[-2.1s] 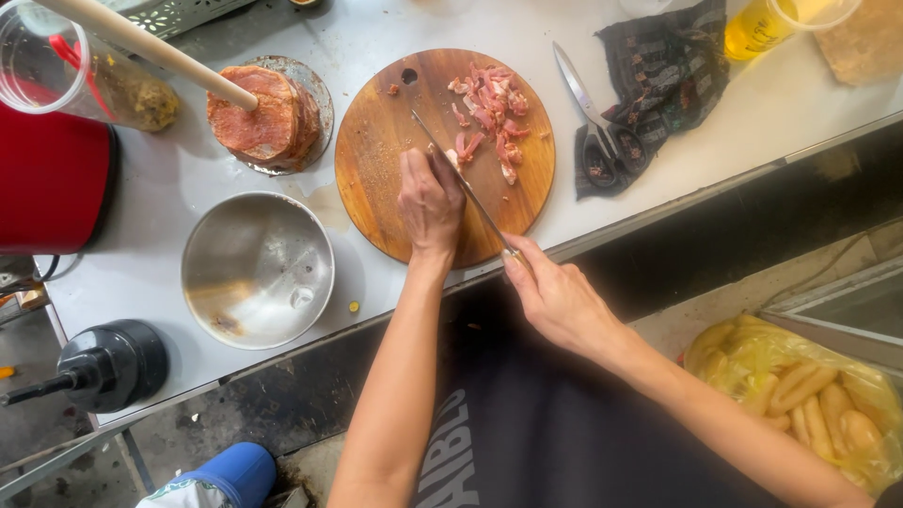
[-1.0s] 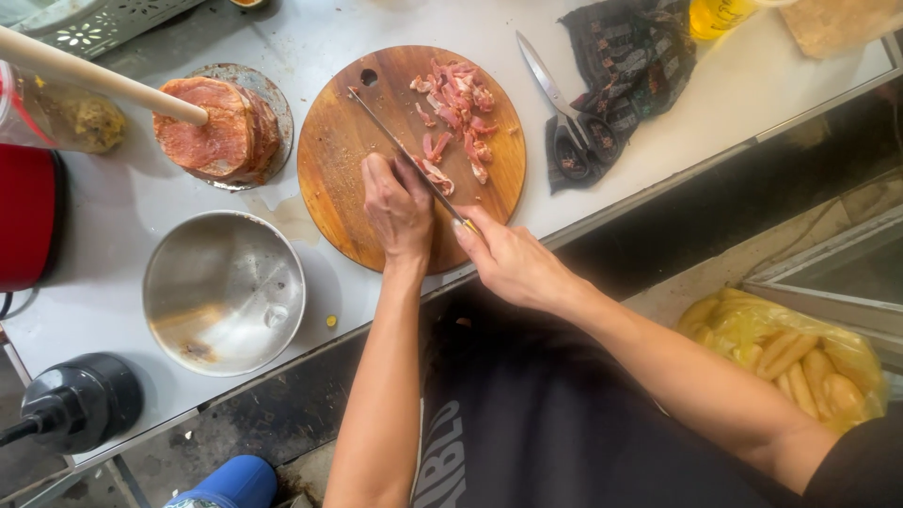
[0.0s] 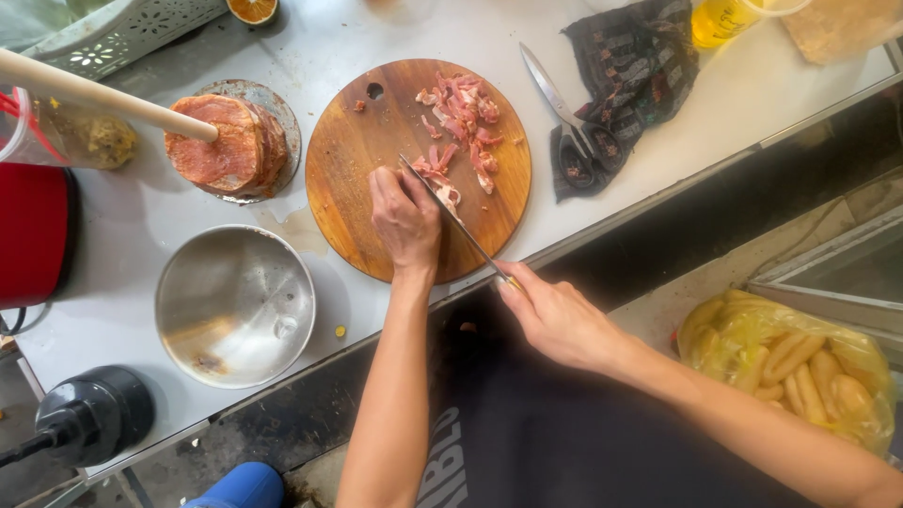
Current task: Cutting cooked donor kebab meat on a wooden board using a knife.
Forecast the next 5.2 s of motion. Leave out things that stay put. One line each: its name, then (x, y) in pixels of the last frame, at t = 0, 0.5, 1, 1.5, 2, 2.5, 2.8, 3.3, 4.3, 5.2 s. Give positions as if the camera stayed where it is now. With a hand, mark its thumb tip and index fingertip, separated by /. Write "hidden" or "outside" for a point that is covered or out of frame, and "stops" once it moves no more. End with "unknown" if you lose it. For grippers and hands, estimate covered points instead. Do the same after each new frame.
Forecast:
long knife with wooden handle: (460, 226) (450, 195) (435, 183) (446, 200) (452, 210) (420, 182) (450, 214) (426, 189) (447, 189) (427, 196)
small chunk of meat: (425, 181) (407, 198) (426, 190) (425, 191) (426, 190) (419, 196) stops
left hand: (407, 173)/(408, 184) (422, 184)/(414, 179) (426, 187)/(424, 184) (429, 190)/(426, 183) (424, 192)/(424, 184) (421, 194)/(418, 188) (420, 192)/(419, 187) (415, 192)/(416, 189) (418, 192)/(409, 181) (422, 198)/(419, 187)
right hand: (506, 290)/(493, 274) (493, 258)/(481, 241) (485, 257)/(475, 238) (493, 267)/(483, 249) (498, 279)/(491, 262) (469, 250)/(457, 234) (495, 282)/(488, 268) (474, 253)/(463, 239) (491, 253)/(484, 236) (476, 266)/(464, 245)

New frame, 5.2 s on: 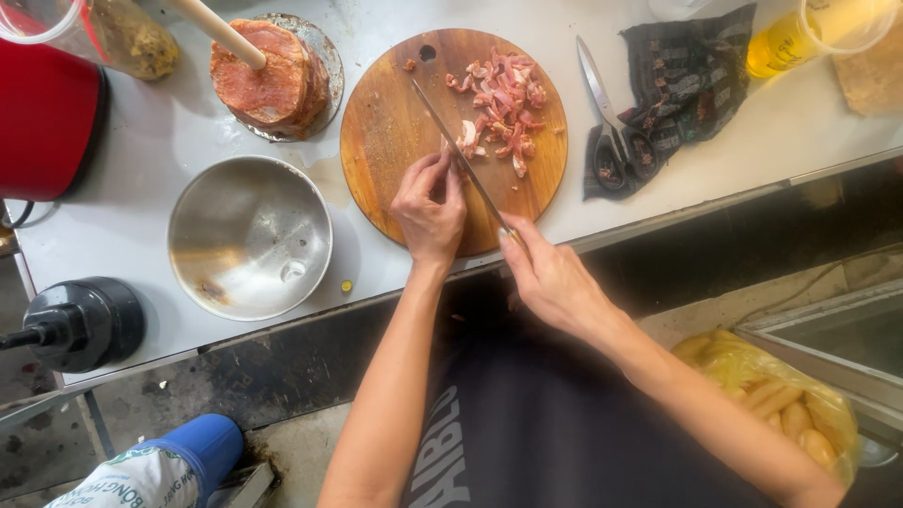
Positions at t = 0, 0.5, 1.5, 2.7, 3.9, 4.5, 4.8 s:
long knife with wooden handle: (464, 162) (484, 194) (458, 154) (468, 169) (485, 201) (456, 164) (466, 174)
right hand: (502, 240)/(490, 219) (522, 267)/(511, 250) (491, 224)/(482, 212) (509, 249)/(499, 227) (520, 276)/(511, 259) (495, 233)/(486, 217) (505, 241)/(495, 226)

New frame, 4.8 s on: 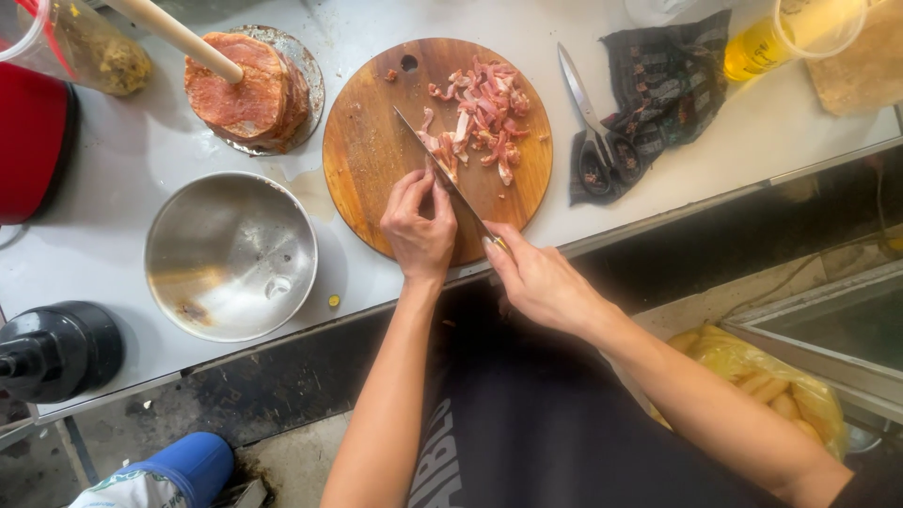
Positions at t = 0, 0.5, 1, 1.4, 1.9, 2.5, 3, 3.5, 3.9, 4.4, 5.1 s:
long knife with wooden handle: (450, 183) (450, 178) (454, 196) (451, 191) (433, 171) (479, 179) (445, 189) (437, 183) (447, 196) (449, 200) (458, 212)
pile of sliced meat strips: (485, 109) (485, 109) (485, 109) (485, 109) (485, 109) (483, 119) (461, 121) stops
right hand: (491, 249)/(481, 234) (488, 252)/(479, 234) (494, 269)/(483, 251) (493, 264)/(481, 247) (473, 242)/(464, 231) (517, 253)/(509, 236) (485, 258)/(477, 240) (481, 253)/(473, 236) (496, 270)/(484, 249) (495, 275)/(485, 252) (501, 282)/(491, 264)

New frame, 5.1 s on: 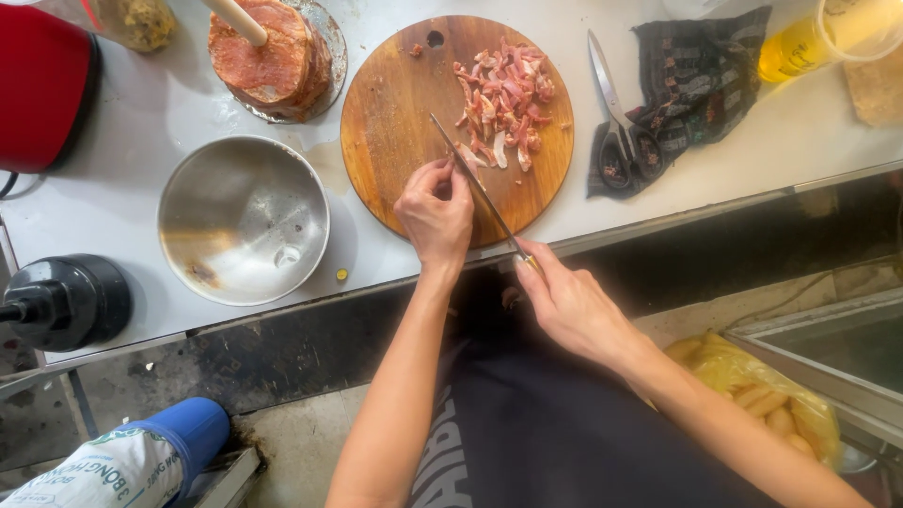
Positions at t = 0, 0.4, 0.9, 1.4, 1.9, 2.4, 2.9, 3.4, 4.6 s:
long knife with wooden handle: (483, 193) (483, 197) (487, 168) (486, 177) (480, 185) (483, 171) (475, 189) (472, 172) (492, 178)
pile of sliced meat strips: (504, 96) (504, 96) (504, 96) (504, 96) (504, 96) (504, 96) (504, 96) (504, 96) (485, 102)
left hand: (458, 168)/(458, 166) (458, 169)/(457, 168) (458, 177)/(452, 161) (458, 178)/(463, 164) (452, 183)/(455, 180) (449, 175)/(454, 166) (447, 171)/(454, 165) (446, 170)/(448, 155) (412, 147)/(403, 120)
right hand: (522, 268)/(511, 250) (522, 267)/(512, 252) (524, 244)/(516, 226) (526, 251)/(517, 232) (523, 259)/(514, 239) (524, 243)/(514, 226) (516, 259)/(507, 241) (514, 244)/(507, 227) (549, 244)/(532, 235)

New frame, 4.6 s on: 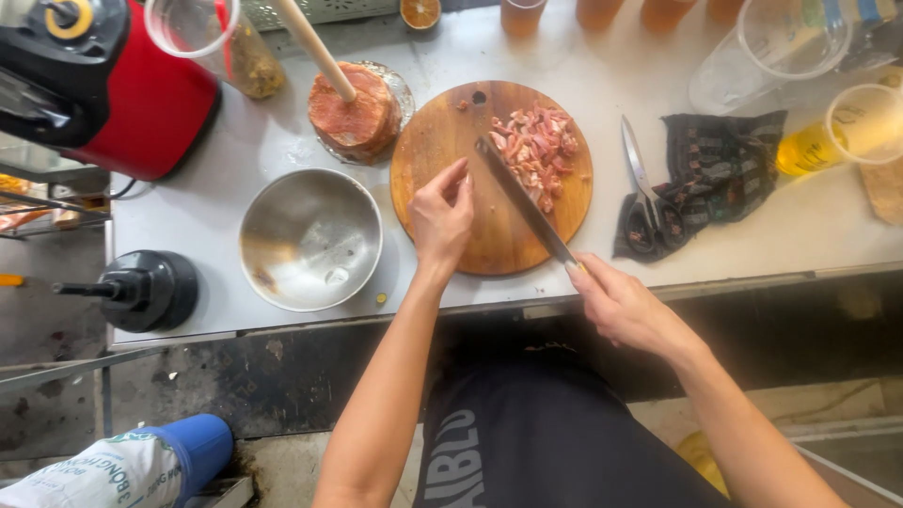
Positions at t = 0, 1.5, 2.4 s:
long knife with wooden handle: (533, 214) (529, 183) (594, 155)
left hand: (469, 182)/(465, 160) (386, 223)/(381, 193) (372, 177)/(357, 150)
right hand: (579, 274)/(564, 268) (521, 208)/(518, 204) (632, 219)/(635, 177)

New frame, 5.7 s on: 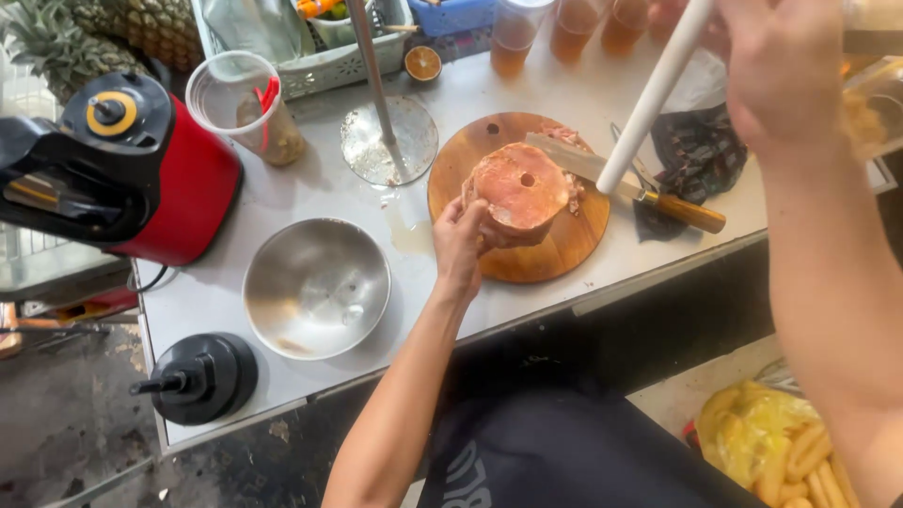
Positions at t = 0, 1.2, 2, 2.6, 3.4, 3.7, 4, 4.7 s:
long knife with wooden handle: (621, 185) (621, 185) (621, 185) (621, 185) (621, 185) (605, 170) (599, 167) (628, 154)
round stack of kebab meat: (518, 193) hidden (573, 197) (573, 197) (573, 197) (573, 197) (573, 197) (596, 169)
white plastic tube: (655, 93) outside hidden hidden hidden hidden hidden hidden
left hand: (480, 206)/(482, 194) outside outside (418, 173)/(412, 170) (383, 241)/(365, 237) (392, 279)/(387, 274) (484, 230)/(447, 199) (537, 227)/(519, 153)
right hand: outside outside (279, 461)/(265, 442) (636, 217)/(622, 206) (674, 181)/(660, 169) (645, 212)/(648, 189) (651, 220)/(647, 193) (651, 220)/(639, 194)

